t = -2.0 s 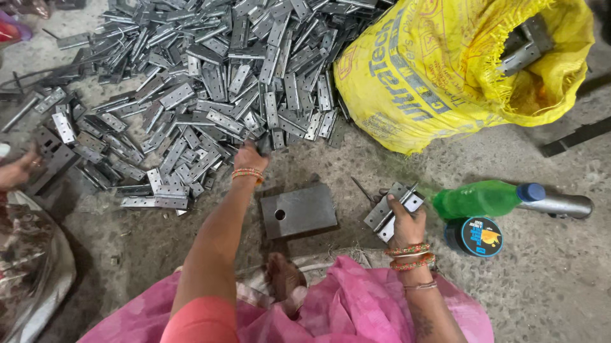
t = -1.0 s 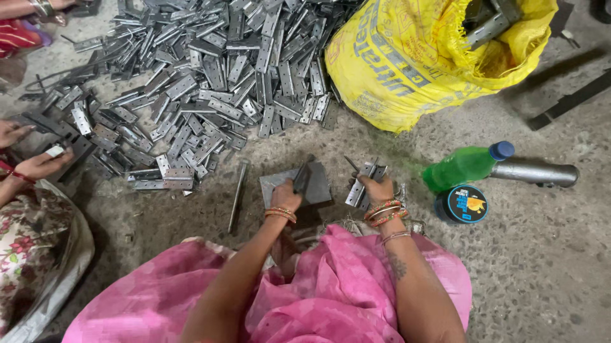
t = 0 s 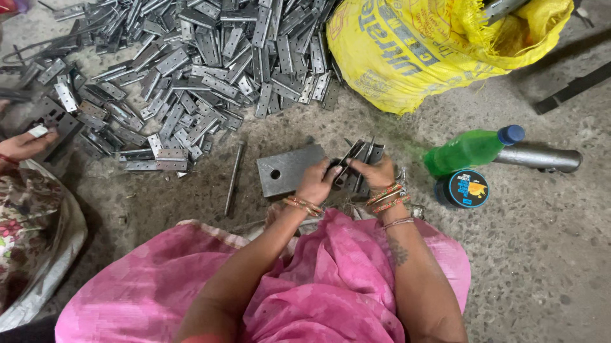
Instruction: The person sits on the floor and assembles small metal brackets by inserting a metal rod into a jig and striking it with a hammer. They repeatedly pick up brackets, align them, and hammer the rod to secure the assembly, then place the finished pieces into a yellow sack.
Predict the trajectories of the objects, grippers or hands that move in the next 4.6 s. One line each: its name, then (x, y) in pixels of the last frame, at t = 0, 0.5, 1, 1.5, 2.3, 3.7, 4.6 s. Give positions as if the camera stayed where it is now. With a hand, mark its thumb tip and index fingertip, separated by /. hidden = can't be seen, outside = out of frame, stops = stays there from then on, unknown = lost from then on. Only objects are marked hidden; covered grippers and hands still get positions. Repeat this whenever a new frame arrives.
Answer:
stack of metal hinges: (366, 164) (360, 169) (357, 174) (376, 163) (392, 171) (378, 161) (379, 155)
steel hinge: (347, 160) (345, 160) (341, 166) (374, 152) hidden hidden hidden
steel hinge: hidden hidden hidden hidden (262, 107) (279, 131) (293, 141)
left hand: (338, 170)/(335, 166) (330, 173)/(329, 169) (323, 165)/(323, 163) (353, 152)/(348, 142) (266, 122)/(255, 111) (283, 149)/(275, 143) (296, 155)/(284, 148)
right hand: (350, 161)/(357, 155) (352, 164)/(356, 158) (348, 168)/(350, 158) (401, 140)/(380, 136) (400, 156)/(397, 148) (375, 153)/(379, 143) (377, 143)/(381, 136)

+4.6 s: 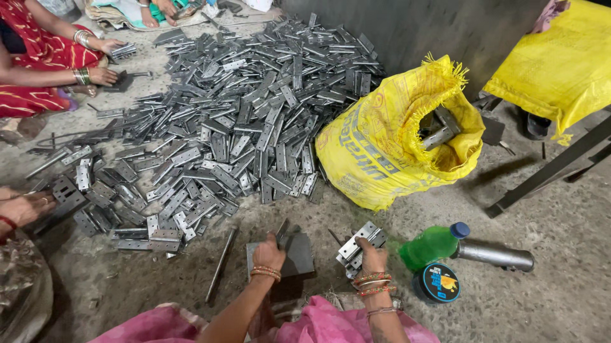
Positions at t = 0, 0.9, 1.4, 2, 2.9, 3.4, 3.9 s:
stack of metal hinges: (359, 249) (356, 246) (350, 245) (313, 264) (308, 280) (303, 284) (300, 278)
steel hinge: (282, 232) (304, 214) (241, 228) (305, 262) (299, 280) (295, 272) hidden
left hand: (283, 245)/(273, 238) (298, 231)/(291, 224) (245, 244)/(235, 238) (290, 274)/(289, 258) (283, 282)/(285, 273) (279, 272)/(282, 267) (277, 278)/(277, 266)
right hand: (357, 238)/(360, 232) (354, 236)/(354, 233) (348, 230)/(346, 232) (308, 246)/(307, 254) (305, 272)/(307, 270) (303, 281)/(305, 274) (321, 264)/(305, 266)

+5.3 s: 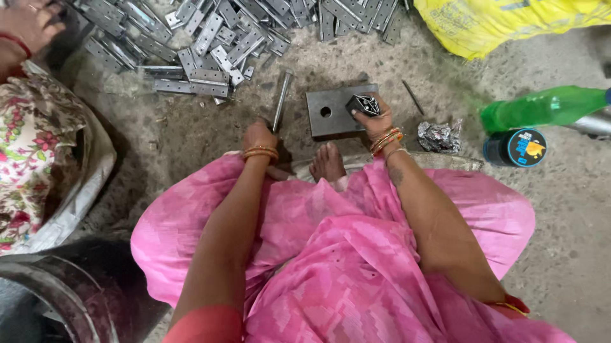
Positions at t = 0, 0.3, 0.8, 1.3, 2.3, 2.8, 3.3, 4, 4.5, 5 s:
long steel bolt used as a hammer: (281, 102) (281, 101) (276, 95) (364, 97) (363, 85) (353, 74) (365, 85) (363, 110) (367, 115) (362, 108)
left hand: (274, 129)/(265, 124) (276, 127)/(268, 120) (279, 107)/(268, 114) (330, 129)/(329, 113) (330, 133)/(330, 123) (322, 125)/(323, 112) (329, 128)/(328, 114) (337, 135)/(334, 125) (341, 140)/(337, 133) (335, 136)/(332, 123)

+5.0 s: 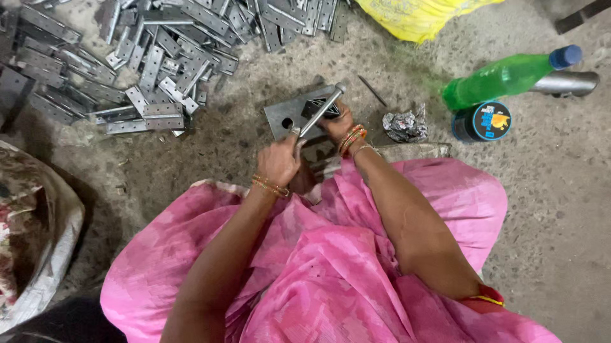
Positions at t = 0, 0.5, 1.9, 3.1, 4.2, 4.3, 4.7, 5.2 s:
stack of metal hinges: (322, 109) (326, 108) (342, 114) (211, 214) outside hidden hidden hidden
long steel bolt used as a hammer: (319, 112) (310, 106) (259, 111) hidden (253, 119) stops
left hand: (302, 142)/(297, 130) (293, 136)/(287, 129) (265, 135)/(257, 131) (282, 164)/(276, 145) (75, 229)/(73, 219) (118, 198)/(118, 189) (266, 126)/(266, 122) (321, 77)/(314, 69)
right hand: (308, 113)/(311, 95) (307, 114)/(312, 96) (346, 99)/(346, 94) (272, 161)/(238, 121) (344, 111)/(336, 90) (361, 99)/(357, 82) (390, 75)/(388, 65) (364, 89)/(364, 79)

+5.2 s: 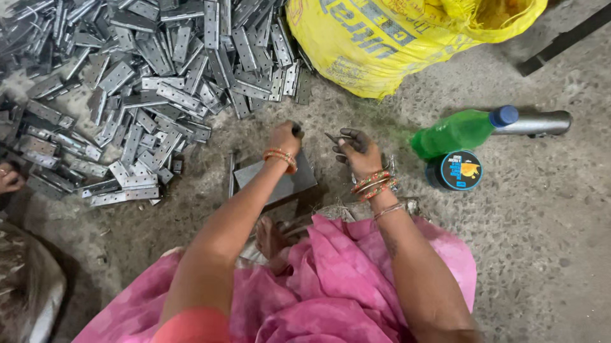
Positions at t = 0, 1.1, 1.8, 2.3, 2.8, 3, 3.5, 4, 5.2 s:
thin metal rod: (331, 138) (331, 138) (343, 161) (280, 155) (205, 193) (211, 191) (213, 191) (187, 213) (360, 265)
steel hinge: hidden (328, 118) (378, 126) (374, 116) (381, 137) (411, 173) (415, 210) (432, 216) (400, 207)
left hand: (302, 131)/(295, 124) (322, 143)/(314, 128) (332, 152)/(336, 146) (277, 164)/(272, 152) (210, 197)/(209, 191) (220, 193)/(217, 186) (218, 189)/(216, 190) (212, 191)/(212, 175) (348, 267)/(362, 260)
right hand: (341, 141)/(342, 131) (360, 130)/(356, 130) (366, 125)/(373, 122) (364, 115)/(367, 109) (379, 133)/(374, 126) (410, 168)/(407, 155) (418, 203)/(412, 190) (440, 207)/(432, 191) (402, 204)/(398, 193)

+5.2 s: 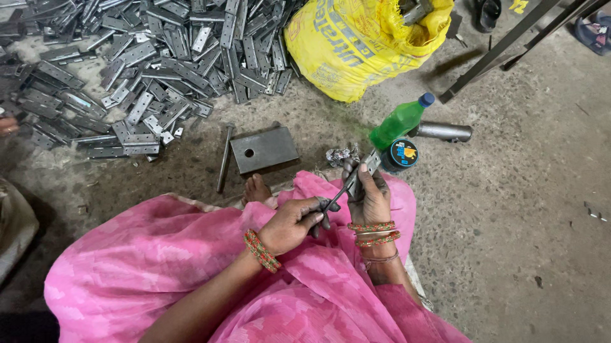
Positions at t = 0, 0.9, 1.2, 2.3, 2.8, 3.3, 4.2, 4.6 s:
thin metal rod: (336, 197) (332, 183) (333, 188) (309, 133) (257, 110) (240, 108) (237, 121) (237, 123)
steel hinge: (363, 172) (372, 167) (370, 171) hidden hidden hidden (252, 96) (257, 105)
left hand: (323, 216)/(335, 210) (316, 205)/(318, 189) (319, 203)/(317, 198) (301, 147)/(300, 142) (258, 118)/(257, 104) (244, 113)/(244, 104) (242, 119)/(241, 112) (242, 124)/(240, 117)

